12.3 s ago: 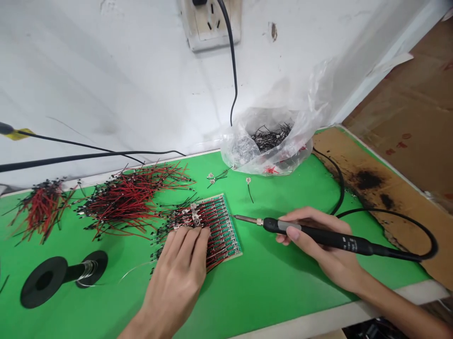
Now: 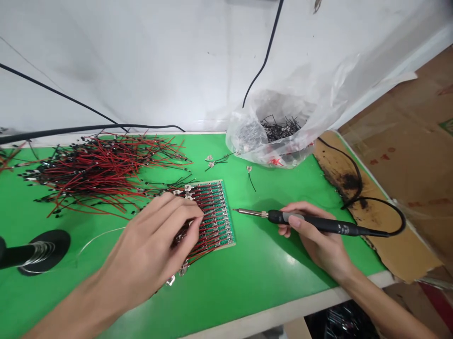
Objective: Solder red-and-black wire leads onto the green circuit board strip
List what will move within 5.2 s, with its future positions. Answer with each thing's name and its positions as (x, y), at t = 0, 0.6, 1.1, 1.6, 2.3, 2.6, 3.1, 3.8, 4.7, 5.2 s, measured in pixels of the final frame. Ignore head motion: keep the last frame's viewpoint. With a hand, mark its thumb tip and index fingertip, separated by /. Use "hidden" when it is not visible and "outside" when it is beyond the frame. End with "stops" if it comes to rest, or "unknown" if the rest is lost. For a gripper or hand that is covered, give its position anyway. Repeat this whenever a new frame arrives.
black soldering iron: (308, 222) (302, 221) (302, 219) (305, 225) (303, 214) (304, 217) (300, 215) (300, 216) (299, 216) (303, 218)
left hand: (195, 222)/(202, 222) (202, 229)/(211, 225) (201, 228)/(210, 225) (201, 227)/(210, 223) (202, 227)/(210, 223) (202, 226)/(210, 222) (201, 227)/(210, 222) stops
right hand: (289, 218)/(282, 213) (284, 219)/(278, 214) (289, 214)/(279, 210) (281, 222)/(279, 216) (298, 216)/(285, 205) (293, 215)/(286, 209) (286, 207)/(277, 208) (283, 210)/(274, 209) (282, 210)/(274, 210) (290, 216)/(279, 211)

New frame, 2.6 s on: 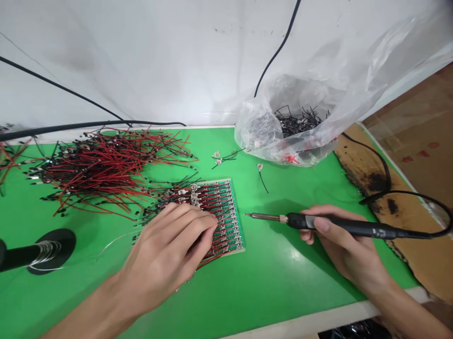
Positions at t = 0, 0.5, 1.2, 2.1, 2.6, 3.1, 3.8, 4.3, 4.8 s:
right hand: (313, 221)/(304, 214) (305, 213)/(293, 212) (300, 215)/(289, 213) (300, 215)/(289, 214) (309, 222)/(296, 216) (301, 221)/(289, 217) (298, 223)/(289, 220) (297, 223)/(288, 219) (295, 226)/(287, 222)

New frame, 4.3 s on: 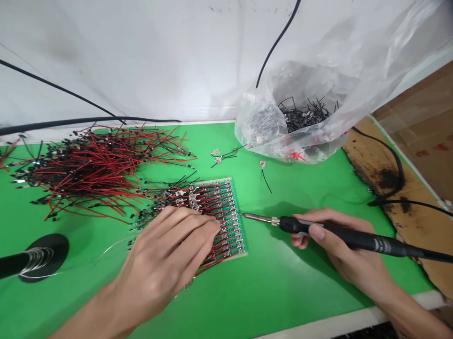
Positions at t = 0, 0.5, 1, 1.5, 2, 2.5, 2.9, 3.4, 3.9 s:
black soldering iron: (333, 234) (331, 236) (331, 238) (338, 238) (344, 240) (341, 240) (338, 240) (340, 240) (337, 238)
short black wire lead with metal tab: (227, 153) (227, 153) (227, 153) (227, 153) (231, 151) (223, 156) (215, 169) (216, 201) (225, 220)
left hand: (206, 237)/(220, 230) (207, 238)/(220, 229) (203, 235)/(218, 232) (196, 178)/(195, 173) (223, 157)/(215, 150) (212, 161)/(208, 159) (202, 173)/(201, 169) (200, 213)/(214, 206) (203, 229)/(221, 227)

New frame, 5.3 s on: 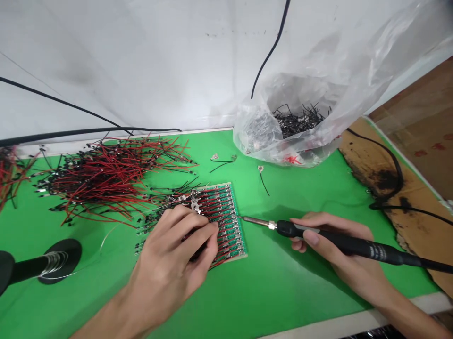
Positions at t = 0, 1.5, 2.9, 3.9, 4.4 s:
black soldering iron: (331, 239) (330, 240) (332, 240) (325, 223) (327, 227)
left hand: (213, 232)/(224, 232) (215, 233)/(221, 233) (216, 233)/(223, 233) (185, 214)/(192, 204) (183, 201)/(184, 202)
right hand: (299, 233)/(291, 227) (302, 232)/(294, 227) (303, 233)/(295, 229) (303, 216)/(292, 214) (302, 220)/(290, 219)

